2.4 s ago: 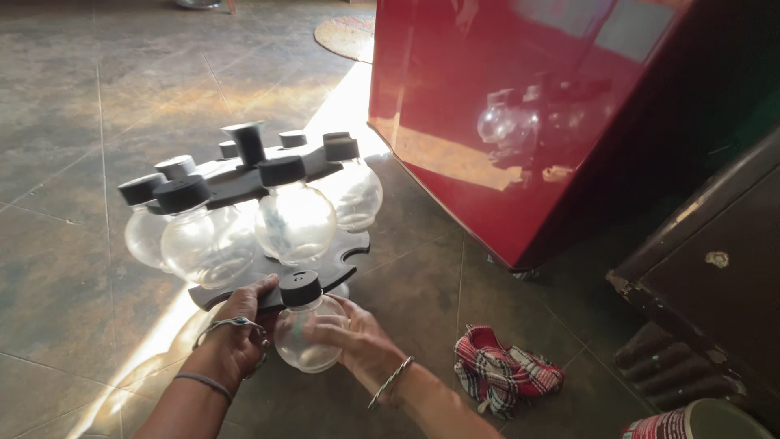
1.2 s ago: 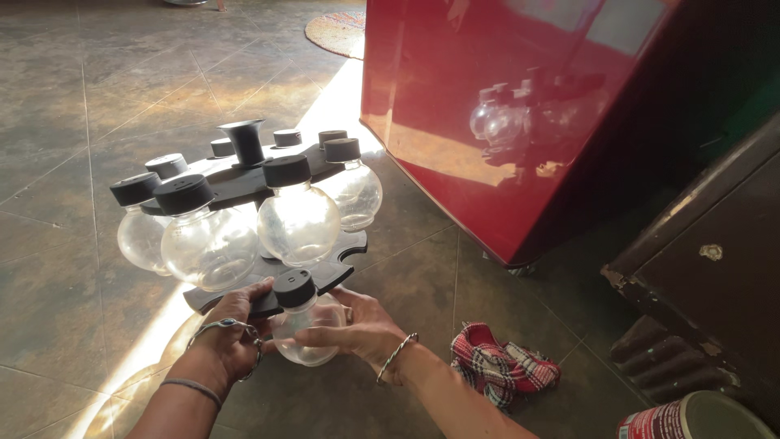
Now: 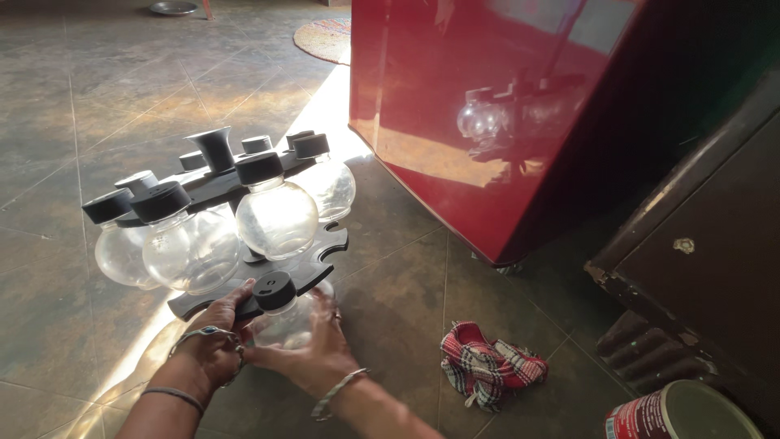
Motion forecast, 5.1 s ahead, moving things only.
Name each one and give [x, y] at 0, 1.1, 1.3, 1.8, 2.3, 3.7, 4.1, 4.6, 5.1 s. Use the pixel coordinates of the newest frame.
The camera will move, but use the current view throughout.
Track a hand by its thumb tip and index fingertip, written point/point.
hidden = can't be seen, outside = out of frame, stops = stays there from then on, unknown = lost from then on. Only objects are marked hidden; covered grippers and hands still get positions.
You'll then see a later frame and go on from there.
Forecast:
black two-tier revolving spice rack with jars: [234, 219] [249, 265] [248, 268] [248, 297] [248, 297] [248, 297] [248, 297] [259, 281] [262, 269]
round clear spice jar with black lid: [286, 323] [297, 386] [296, 390] [294, 407] [294, 407] [294, 407] [294, 407] [306, 399] [283, 395]
left hand: [245, 283]/[253, 291] [260, 359]/[257, 361] [257, 364]/[229, 377] [189, 388]/[194, 401] outside [229, 425]/outside [283, 374]/[301, 391] [281, 366]/[286, 377] [228, 363]/[223, 380]
right hand: [252, 354]/[315, 284] [282, 406]/[323, 339] [289, 400]/[319, 345] [245, 430]/[335, 377] outside outside outside/[415, 421] outside/[419, 401] outside/[415, 406]

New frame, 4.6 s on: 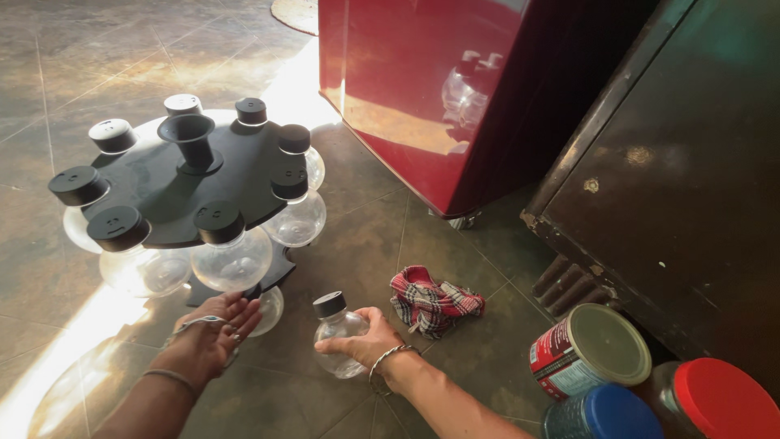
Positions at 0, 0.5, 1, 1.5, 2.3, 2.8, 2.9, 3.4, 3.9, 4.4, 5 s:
black two-tier revolving spice rack with jars: [207, 204] [212, 197] [205, 200] [206, 198] [198, 201] [206, 202] [203, 204] [204, 196] [216, 201] [201, 183] [184, 153]
round clear spice jar with black lid: [256, 310] [236, 308] [235, 311] [225, 311] [181, 313] [156, 295] [149, 297] [162, 298] [166, 302] [168, 293] [172, 256]
round clear spice jar with black lid: [342, 341] [340, 348] [330, 339] [321, 337] [316, 326] [315, 314] [317, 309] [315, 304] [324, 273] [312, 227] [260, 259]
left hand: [236, 290]/[241, 299] [188, 286]/[184, 302] [217, 282]/[197, 299] [199, 290]/[194, 288] [238, 286]/[254, 300] [198, 292]/[204, 290] [193, 288]/[198, 286] [217, 283]/[223, 284] [198, 280]/[214, 277] [202, 257]/[216, 260] [202, 226]/[217, 228]
right hand: [321, 347]/[356, 314] [317, 355]/[352, 318] [308, 344]/[346, 310] [301, 340]/[339, 310] [296, 322]/[330, 306] [301, 307]/[328, 294] [306, 302]/[329, 288] [305, 296]/[324, 280] [337, 256]/[328, 259] [326, 210]/[320, 218] [251, 271]/[282, 238]

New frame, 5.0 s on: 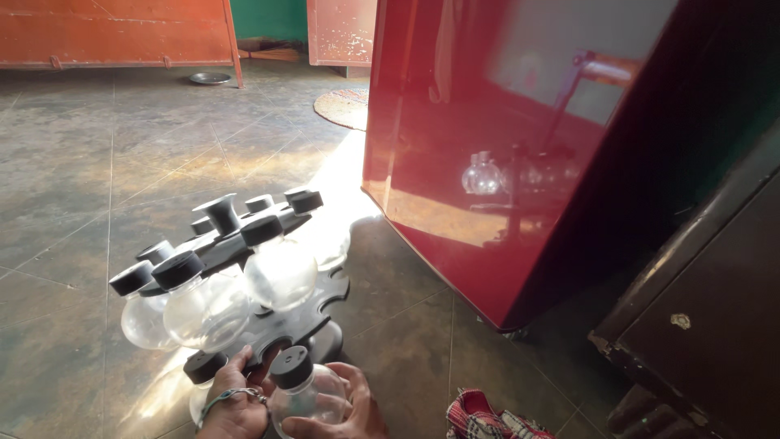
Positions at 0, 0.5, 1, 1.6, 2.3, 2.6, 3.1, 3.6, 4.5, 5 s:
black two-tier revolving spice rack with jars: [241, 278] [226, 274] [262, 263] [279, 269] [271, 265] [289, 262] [274, 252] [297, 262] [306, 261] [304, 264]
round clear spice jar with black lid: [212, 393] [216, 384] [225, 377] [230, 371] [228, 366] [233, 357] [231, 352] [236, 353] [244, 347] [244, 356]
round clear spice jar with black lid: [307, 400] [309, 366] [313, 372] [308, 382] [307, 363] [307, 370] [315, 348] [310, 371] [311, 366] [318, 360]
left hand: [246, 347]/[261, 348] [249, 336]/[260, 335] [264, 333]/[267, 338] [264, 338]/[273, 341] [261, 332]/[271, 337] [267, 330]/[279, 334] [265, 320]/[279, 327] [272, 327]/[287, 333] [275, 324]/[292, 333] [286, 325]/[296, 333]
right hand: [298, 422]/[331, 367] [298, 385]/[328, 340] [284, 382]/[334, 345] [297, 369]/[294, 363] [269, 377]/[324, 340] [307, 365]/[304, 348] [278, 364]/[330, 327] [301, 358]/[300, 350] [295, 376]/[313, 344] [305, 377]/[325, 345]

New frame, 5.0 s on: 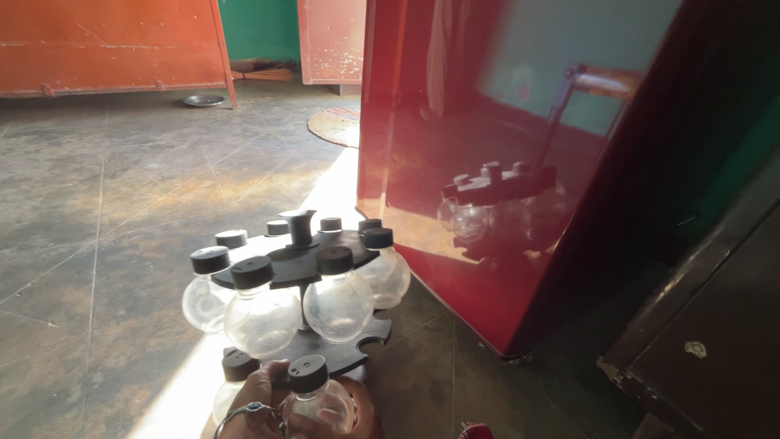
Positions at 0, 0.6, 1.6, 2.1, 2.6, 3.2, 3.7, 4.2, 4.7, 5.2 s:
black two-tier revolving spice rack with jars: [301, 293] [296, 286] [307, 291] [311, 319] [299, 343] stops
round clear spice jar with black lid: [238, 394] [242, 392] [239, 399] [233, 410] outside outside outside outside outside outside
round clear spice jar with black lid: [318, 409] [331, 420] [317, 437] outside outside outside outside outside outside outside
left hand: [282, 359]/[293, 366] [280, 356]/[299, 365] [278, 360]/[301, 372] [272, 410]/[287, 412] [269, 433]/[276, 435] [253, 436]/[261, 425] outside/[270, 437] outside outside [246, 438]/[265, 430]
right hand: [303, 420]/[324, 381] [302, 406]/[312, 379] [292, 438]/[332, 388] [337, 412]/[336, 402] [338, 430]/[339, 412] outside/[339, 426] outside/[328, 431] outside outside outside

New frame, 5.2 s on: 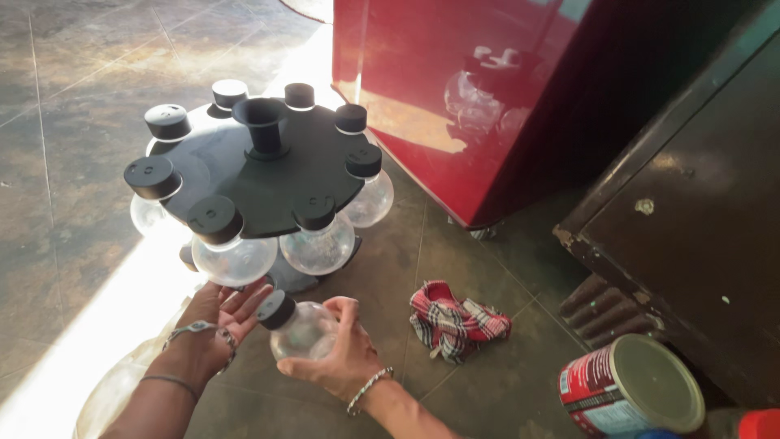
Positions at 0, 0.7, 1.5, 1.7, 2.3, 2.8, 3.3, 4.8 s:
black two-tier revolving spice rack with jars: [268, 195] [280, 187] [275, 170] [270, 171] [270, 174] [274, 177] [277, 174] [255, 164]
round clear spice jar with black lid: [205, 278] [217, 276] [229, 266] [222, 269] [219, 271] [217, 273] [230, 270] [208, 268]
round clear spice jar with black lid: [305, 334] [313, 303] [308, 273] [297, 277] [289, 275] [287, 276] [305, 281] [287, 268]
left hand: [223, 275]/[241, 274] [239, 264]/[257, 263] [257, 245]/[272, 249] [252, 246]/[266, 252] [247, 249]/[261, 252] [248, 251]/[267, 268] [264, 244]/[286, 249] [245, 243]/[261, 244]
right hand: [282, 367]/[327, 299] [294, 328]/[328, 277] [281, 285]/[323, 250] [290, 279]/[305, 254] [264, 295]/[300, 255] [278, 294]/[298, 258] [279, 289]/[328, 254] [256, 286]/[307, 245]

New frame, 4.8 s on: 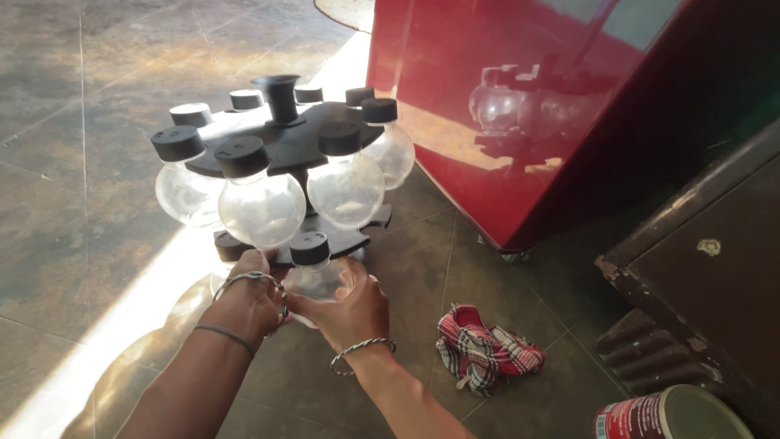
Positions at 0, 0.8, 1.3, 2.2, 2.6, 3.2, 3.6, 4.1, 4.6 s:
black two-tier revolving spice rack with jars: [289, 171] [304, 190] [305, 202] [313, 209] [314, 204] [315, 211] stops
round clear spice jar with black lid: [233, 274] [239, 288] [253, 304] [264, 312] [257, 306] [255, 309] [251, 309] [247, 310] [245, 304]
round clear spice jar with black lid: [317, 285] [320, 309] [330, 315] [339, 322] [331, 325] [324, 329] [318, 330] [315, 331] [306, 330]
left hand: [272, 251]/[287, 253] [279, 266]/[296, 275] [291, 287]/[313, 295] [291, 302]/[309, 294] [298, 306]/[295, 314] [287, 306]/[288, 319] [281, 302]/[285, 316] [288, 304]/[282, 316] [265, 307]/[274, 328]
right hand: [282, 301]/[336, 259] [330, 323]/[327, 280] [337, 331]/[337, 283] [314, 336]/[352, 282] [303, 333]/[341, 284] [293, 339]/[349, 293] [296, 349]/[346, 294] [294, 347]/[340, 295] [290, 351]/[339, 301]

